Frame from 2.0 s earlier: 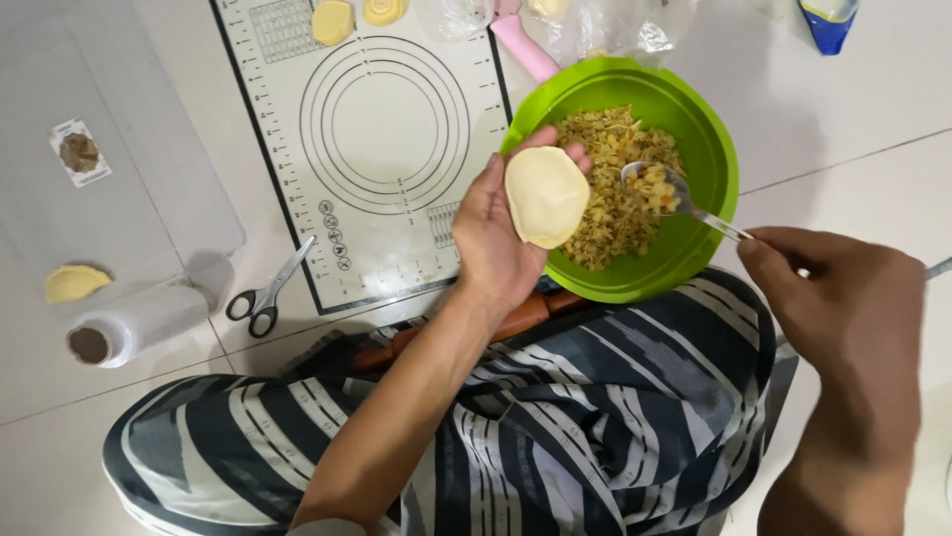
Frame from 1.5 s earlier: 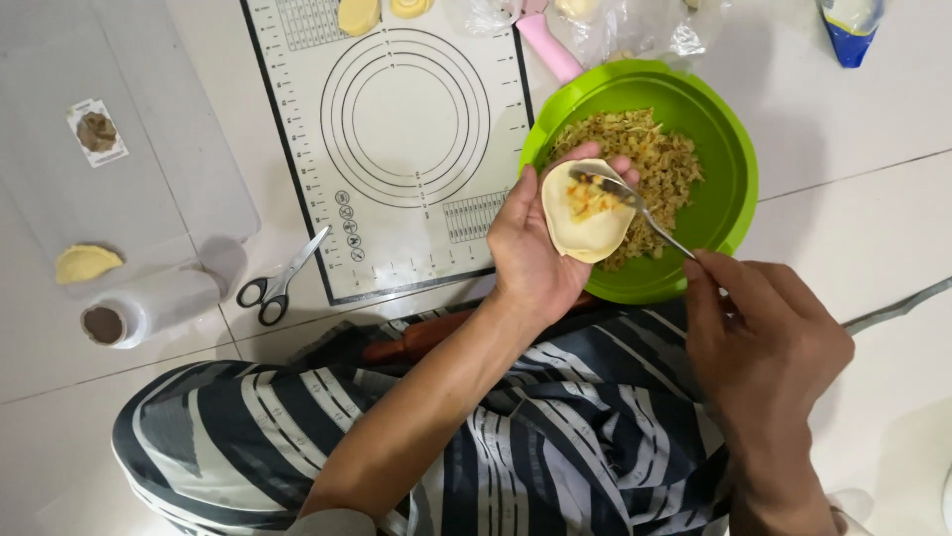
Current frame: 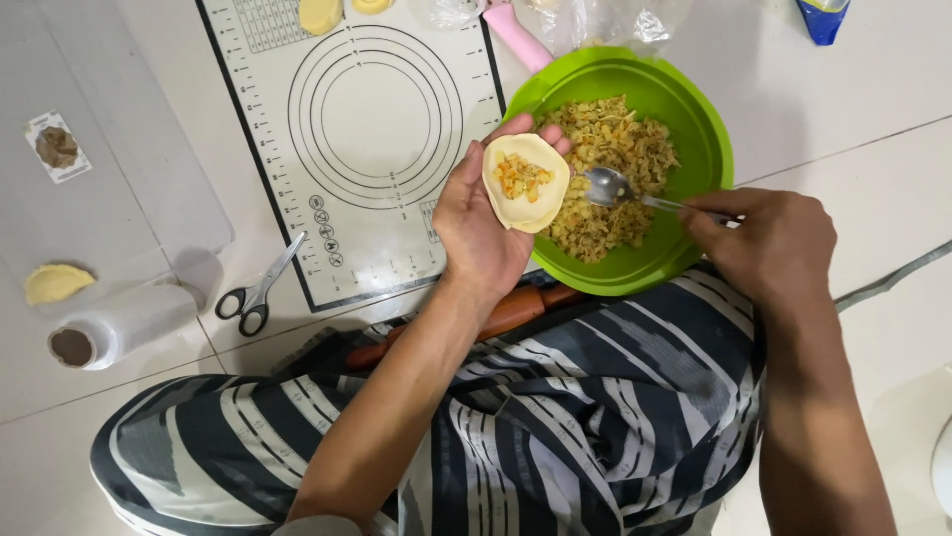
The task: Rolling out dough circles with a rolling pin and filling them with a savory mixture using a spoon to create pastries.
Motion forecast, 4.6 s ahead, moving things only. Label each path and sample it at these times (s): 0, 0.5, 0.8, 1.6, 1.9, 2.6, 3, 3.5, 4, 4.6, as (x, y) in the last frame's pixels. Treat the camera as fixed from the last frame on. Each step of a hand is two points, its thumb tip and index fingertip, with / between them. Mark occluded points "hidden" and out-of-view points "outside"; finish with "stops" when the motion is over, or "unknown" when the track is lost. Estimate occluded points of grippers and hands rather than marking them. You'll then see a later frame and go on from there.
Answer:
round pastry dough wrapper: (525, 182) (533, 186) (547, 194) (543, 197) (539, 193) (539, 193) (546, 195) (530, 185) stops
metal spoon: (652, 201) (690, 207) (644, 213) (706, 204) (669, 213) (698, 209) (642, 213) (664, 198) (695, 206) (665, 209)
left hand: (475, 149)/(529, 117) (479, 146)/(540, 121) (493, 152)/(558, 129) (489, 152)/(558, 138) (485, 147)/(550, 131) (485, 151)/(547, 130) (494, 154)/(558, 128) (473, 144)/(534, 121) stops
right hand: (695, 222)/(698, 206) (745, 240)/(752, 221) (708, 242)/(717, 222) (771, 233)/(777, 218) (718, 222)/(720, 213) (757, 248)/(775, 227) (706, 253)/(718, 239) (710, 214)/(711, 195) (749, 233)/(766, 220) (713, 236)/(724, 218)

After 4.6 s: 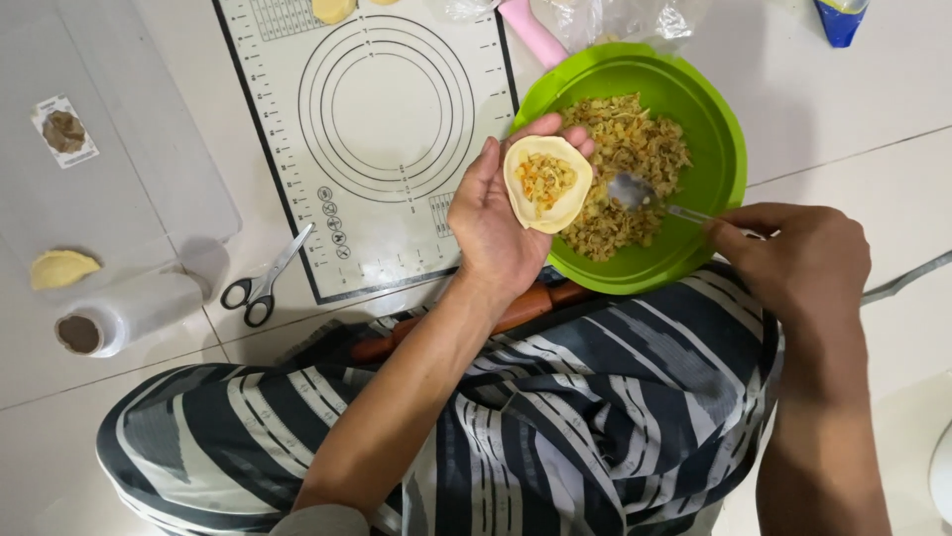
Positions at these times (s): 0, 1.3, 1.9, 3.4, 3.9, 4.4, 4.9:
round pastry dough wrapper: (547, 183) (560, 196) (552, 195) (582, 177) (593, 180) (626, 185) (631, 185)
metal spoon: (675, 210) (640, 228) (702, 191) (598, 152) stops
left hand: (492, 143)/(557, 118) (508, 153)/(572, 130) (506, 149)/(561, 129) (598, 196)/(581, 100) (620, 212)/(608, 111) (626, 218)/(620, 114) (635, 223)/(629, 115)
right hand: (722, 238)/(733, 220) (698, 264)/(720, 251) (739, 225)/(758, 222) (611, 209)/(630, 185) (624, 209)/(637, 187) (684, 187)/(676, 177) (673, 180)/(667, 187)

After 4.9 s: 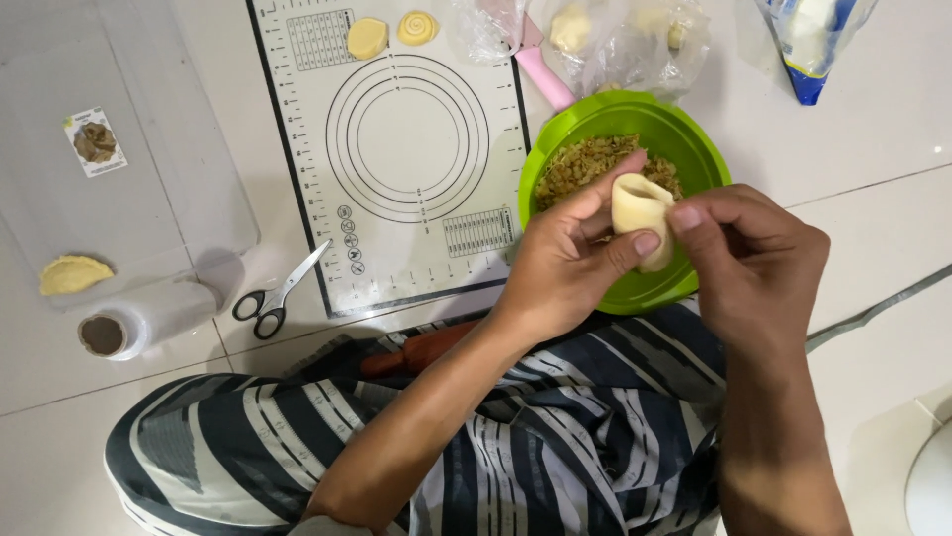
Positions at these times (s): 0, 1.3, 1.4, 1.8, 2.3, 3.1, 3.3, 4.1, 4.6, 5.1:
round pastry dough wrapper: (643, 214) (653, 233) (651, 233) (644, 211) (644, 206) (644, 224) (639, 219) (644, 226) (646, 232) (640, 240)
left hand: (652, 246)/(640, 154) (659, 265)/(666, 194) (656, 259)/(663, 189) (634, 220)/(650, 181) (641, 231)/(652, 175) (641, 249)/(652, 203) (644, 243)/(656, 200) (658, 247)/(661, 206) (661, 255)/(663, 231) (657, 262)/(657, 241)
right hand: (678, 211)/(673, 217) (661, 266)/(686, 218) (651, 275)/(687, 215) (654, 237)/(675, 204) (673, 223)/(681, 205) (683, 230)/(684, 220) (658, 240)/(672, 207) (670, 245)/(677, 213) (676, 232)/(682, 232) (671, 231)/(672, 212)

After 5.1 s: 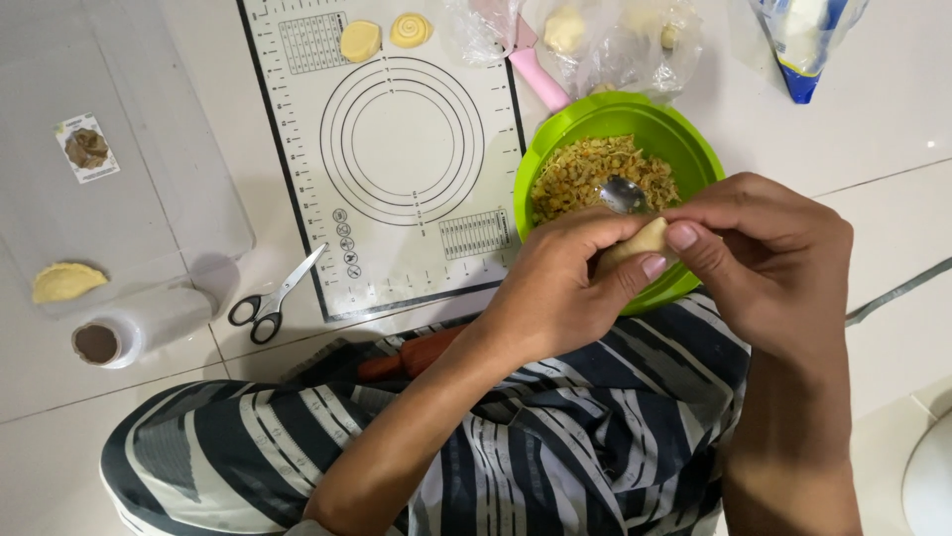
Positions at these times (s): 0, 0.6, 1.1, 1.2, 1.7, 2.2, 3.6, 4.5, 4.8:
round pastry dough wrapper: (638, 244) (643, 253) (653, 249) (652, 241) (639, 225) (638, 221) (637, 224) (636, 217) (632, 211)
left hand: (655, 267)/(655, 245) (655, 275)/(644, 265) (655, 269)/(654, 261) (655, 260)/(654, 253) (639, 240)/(647, 211) (635, 232)/(647, 201) (653, 254)/(651, 195) (653, 249)/(649, 184) (650, 245)/(638, 181)
right hand: (668, 235)/(669, 216) (665, 234)/(665, 221) (684, 220)/(671, 194) (695, 221)/(688, 215) (666, 247)/(670, 237) (656, 268)/(660, 240) (675, 239)/(679, 229) (683, 239)/(688, 238) (668, 260)/(670, 239)

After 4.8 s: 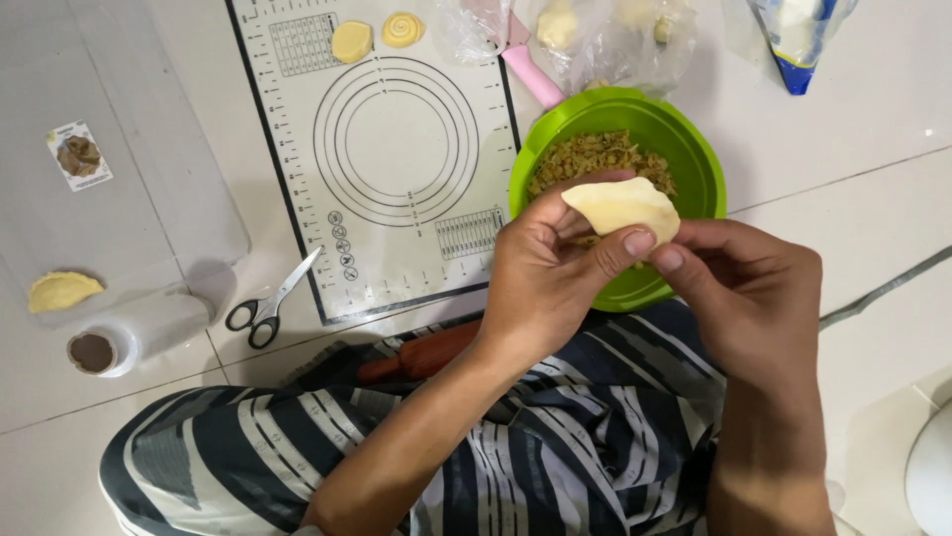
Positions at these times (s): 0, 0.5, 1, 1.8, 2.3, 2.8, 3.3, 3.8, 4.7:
round pastry dough wrapper: (625, 210) (623, 217) (624, 221) (629, 223) (642, 237) (640, 231) (644, 227) (634, 240) (631, 251)
left hand: (643, 244)/(630, 180) (642, 252)/(615, 186) (643, 252)/(616, 191) (644, 254)/(614, 197) (655, 252)/(658, 211) (645, 247)/(645, 195) (637, 257)/(633, 198) (644, 257)/(644, 206) (649, 259)/(653, 222)
right hand: (662, 258)/(663, 237) (696, 244)/(688, 214) (690, 250)/(687, 248) (728, 246)/(712, 219) (668, 262)/(683, 216) (646, 275)/(679, 211) (659, 253)/(689, 206) (689, 227)/(688, 215) (691, 251)/(693, 205)

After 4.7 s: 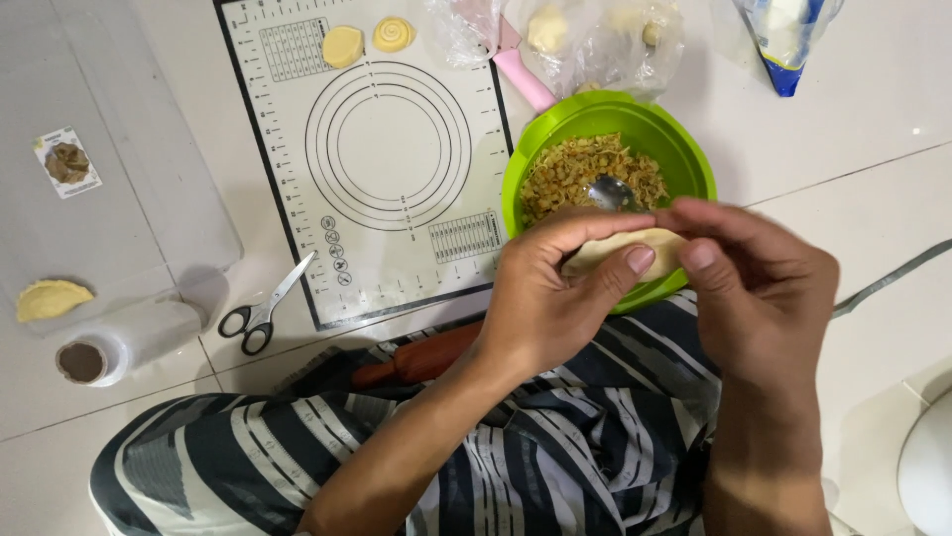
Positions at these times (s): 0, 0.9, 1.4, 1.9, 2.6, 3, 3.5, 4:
round pastry dough wrapper: (628, 253) (635, 255) (630, 260) (641, 250) (649, 256) stops
left hand: (647, 261)/(651, 224) (646, 262)/(649, 224) (648, 267)/(649, 229) (652, 283)/(637, 194) (649, 280)/(621, 182) (654, 284)/(630, 187) (652, 278)/(649, 220) (656, 283)/(651, 222)
right hand: (687, 252)/(690, 207) (692, 234)/(697, 234) (672, 254)/(678, 237) (704, 243)/(698, 222) (722, 240)/(695, 225) (686, 247)/(693, 240) (681, 250)/(686, 236) (667, 259)/(674, 236)

